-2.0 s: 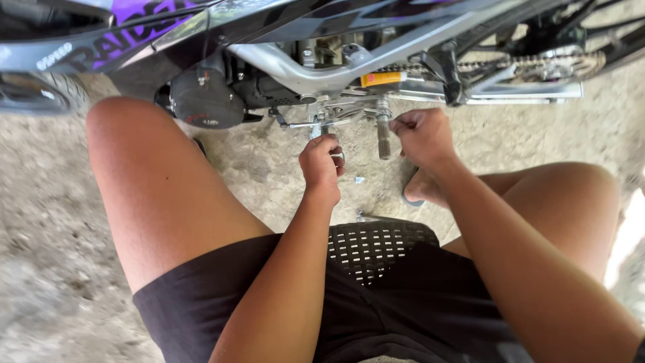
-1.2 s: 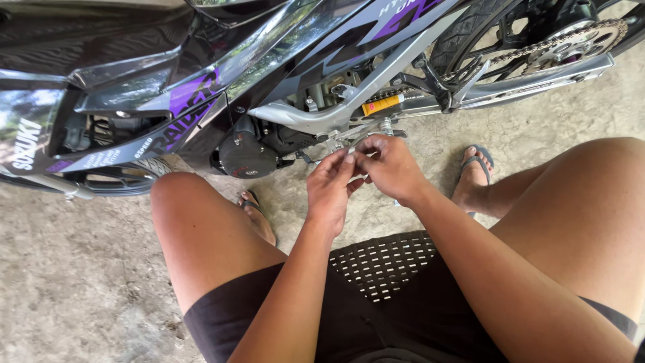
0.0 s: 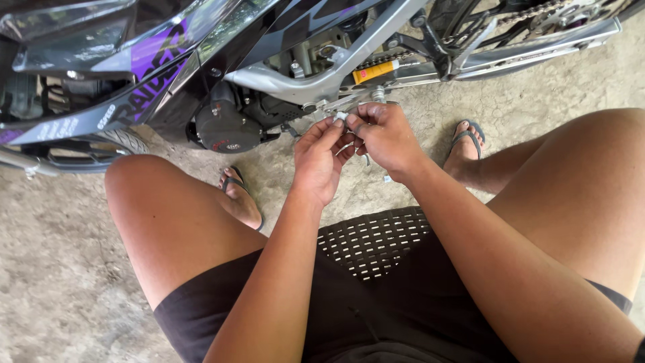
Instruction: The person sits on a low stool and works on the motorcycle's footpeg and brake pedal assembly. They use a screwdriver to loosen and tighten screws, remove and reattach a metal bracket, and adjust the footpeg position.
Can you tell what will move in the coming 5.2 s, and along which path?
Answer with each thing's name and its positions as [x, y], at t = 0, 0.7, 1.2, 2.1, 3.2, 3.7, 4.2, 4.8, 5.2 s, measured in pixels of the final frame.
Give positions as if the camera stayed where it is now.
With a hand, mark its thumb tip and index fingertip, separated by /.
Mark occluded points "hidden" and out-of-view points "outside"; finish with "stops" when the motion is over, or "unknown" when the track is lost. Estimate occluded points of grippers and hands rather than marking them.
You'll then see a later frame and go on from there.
small orange tube: [374, 72] [374, 72] [374, 72] [374, 72] [374, 72] [386, 61] [379, 64] [352, 124] [346, 133]
small white tube cap: [395, 65] [395, 65] [395, 65] [395, 65] [395, 65] [410, 50] [400, 55] [375, 118] [363, 125]
small silver metal fitting: [341, 117] [338, 112] [343, 109] [410, 94] hidden hidden hidden [403, 70] [403, 70]
left hand: [338, 122]/[342, 122] [335, 121]/[334, 114] [342, 113]/[344, 111] [365, 120]/[367, 121] [347, 137]/[351, 133] [345, 143]/[349, 137] [346, 144]/[348, 137] [350, 126]/[349, 112] [340, 131]/[347, 134]
right hand: [349, 119]/[343, 126] [345, 118]/[344, 115] [351, 112]/[347, 115] [408, 90]/[405, 93] [396, 56]/[414, 53] [390, 54]/[414, 57] [390, 52]/[397, 58] [368, 119]/[375, 116] [361, 112]/[362, 128]

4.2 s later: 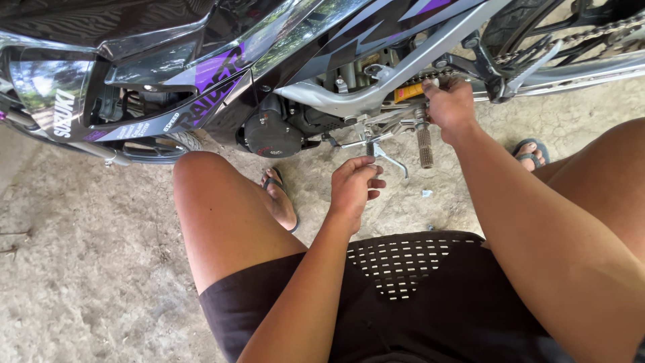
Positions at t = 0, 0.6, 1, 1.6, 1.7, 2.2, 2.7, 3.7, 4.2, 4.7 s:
small orange tube: [412, 91] [381, 150] [366, 159] [351, 170] [355, 171] [347, 170] [331, 167] [313, 149] stops
small white tube cap: [434, 84] [404, 147] [382, 153] [365, 166] [370, 169] [363, 164] [370, 154] [347, 155] stops
left hand: [372, 168]/[375, 161] [377, 151]/[378, 137] [367, 155]/[374, 158] [351, 153]/[358, 174] [351, 153]/[357, 176] [335, 149]/[349, 169] [322, 158]/[327, 158] [307, 136]/[308, 137] [310, 137]/[309, 137] [312, 137]/[310, 138]
right hand: [424, 81]/[431, 85] [396, 147]/[404, 144] [389, 139]/[390, 154] [373, 158]/[377, 158] [373, 157]/[377, 163] [362, 171]/[363, 155] [369, 164]/[366, 143] [355, 150]/[363, 116] stops

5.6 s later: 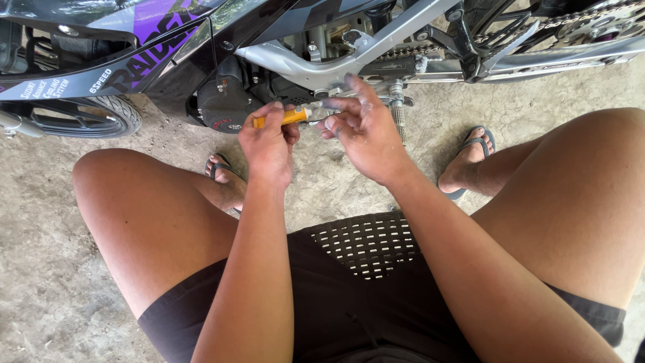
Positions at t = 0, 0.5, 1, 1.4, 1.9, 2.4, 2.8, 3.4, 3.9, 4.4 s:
small orange tube: [283, 118] [298, 121] [306, 127] [309, 132] [314, 141] [317, 160] [325, 163] [335, 165] [332, 168] [326, 162]
left hand: [279, 104]/[278, 104] [297, 108]/[294, 108] [306, 120]/[307, 112] [307, 133]/[296, 110] [298, 126]/[307, 142] [324, 161]/[324, 148] [330, 146]/[332, 153] [339, 177]/[333, 164] [340, 179]/[328, 164] [343, 165]/[335, 166]
right hand: [333, 121]/[348, 76] [335, 129]/[360, 57] [338, 127]/[376, 59] [336, 131]/[370, 65] [339, 130]/[372, 66] [337, 141]/[362, 80] [338, 145]/[362, 89] [338, 152]/[365, 103] [338, 156]/[352, 99] [333, 148]/[354, 89]

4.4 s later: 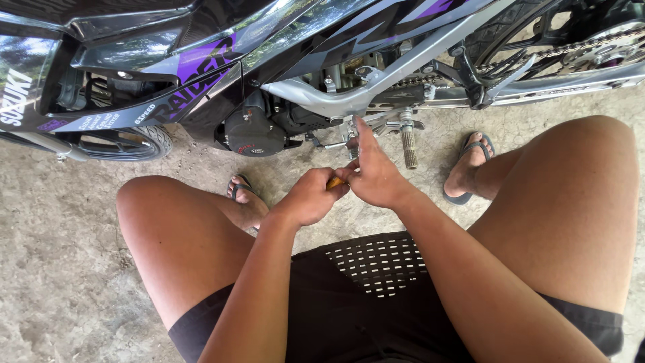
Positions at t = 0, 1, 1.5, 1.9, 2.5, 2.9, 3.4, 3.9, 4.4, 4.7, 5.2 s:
small orange tube: [334, 183] [290, 166] [293, 159] [294, 156] [293, 154] [296, 153] [295, 151] stops
small white tube cap: hidden [291, 160] [294, 154] [295, 151] [293, 149] [296, 148] stops
left hand: [349, 186]/[342, 186] [293, 168]/[282, 172] [296, 165]/[284, 164] [298, 158]/[283, 161] [296, 157]/[281, 159] [298, 156]/[284, 157] [297, 155]/[286, 158] stops
right hand: [340, 170]/[359, 114] [332, 188]/[323, 165] [337, 182]/[333, 160] [341, 183]/[336, 162] [333, 181]/[331, 158] [331, 181]/[329, 158] [342, 184]/[333, 156] [336, 181]/[326, 150] stops

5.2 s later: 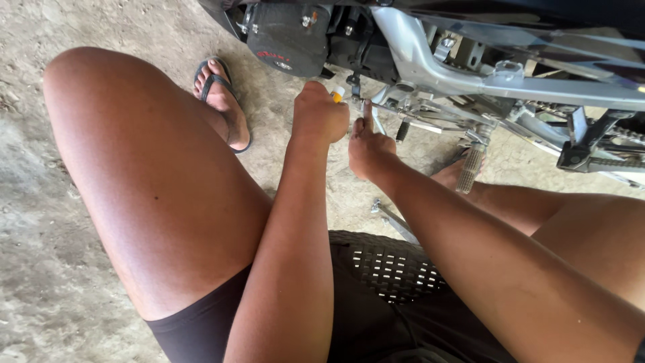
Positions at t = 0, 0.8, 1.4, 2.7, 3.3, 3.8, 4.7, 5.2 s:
small orange tube: [336, 98] [334, 96] [332, 95] [331, 102] [340, 113] hidden hidden [336, 133]
small white tube cap: [340, 92] [338, 90] [336, 89] [335, 97] [343, 108] hidden hidden hidden
left hand: [339, 103]/[318, 96] [336, 104]/[315, 96] [333, 102]/[315, 94] [331, 112]/[315, 101] [342, 121]/[324, 109] [346, 147]/[329, 138] [340, 141]/[323, 137] [346, 139]/[326, 136]
right hand: [366, 158]/[367, 117] [370, 162]/[375, 118] [369, 161]/[370, 121] [366, 162]/[365, 118] [368, 163]/[376, 130] [372, 168]/[384, 128] [367, 164]/[372, 129] [369, 163]/[367, 127]

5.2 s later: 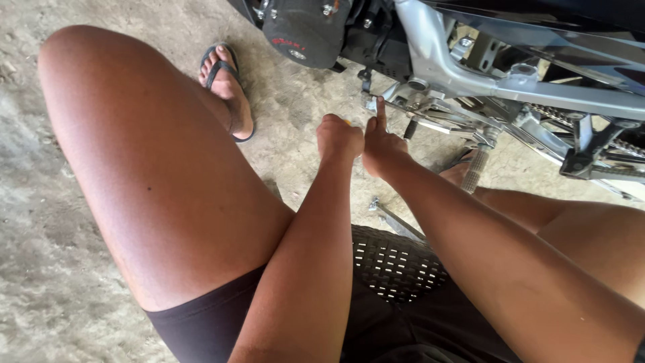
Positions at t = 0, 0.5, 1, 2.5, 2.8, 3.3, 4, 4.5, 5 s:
right hand: [378, 157]/[379, 120] [372, 154]/[373, 115] [376, 158]/[377, 115] [376, 159]/[386, 114] [379, 157]/[382, 114] [373, 147]/[374, 108] [409, 178]/[419, 139] [395, 171]/[404, 127] [373, 155]/[379, 111]

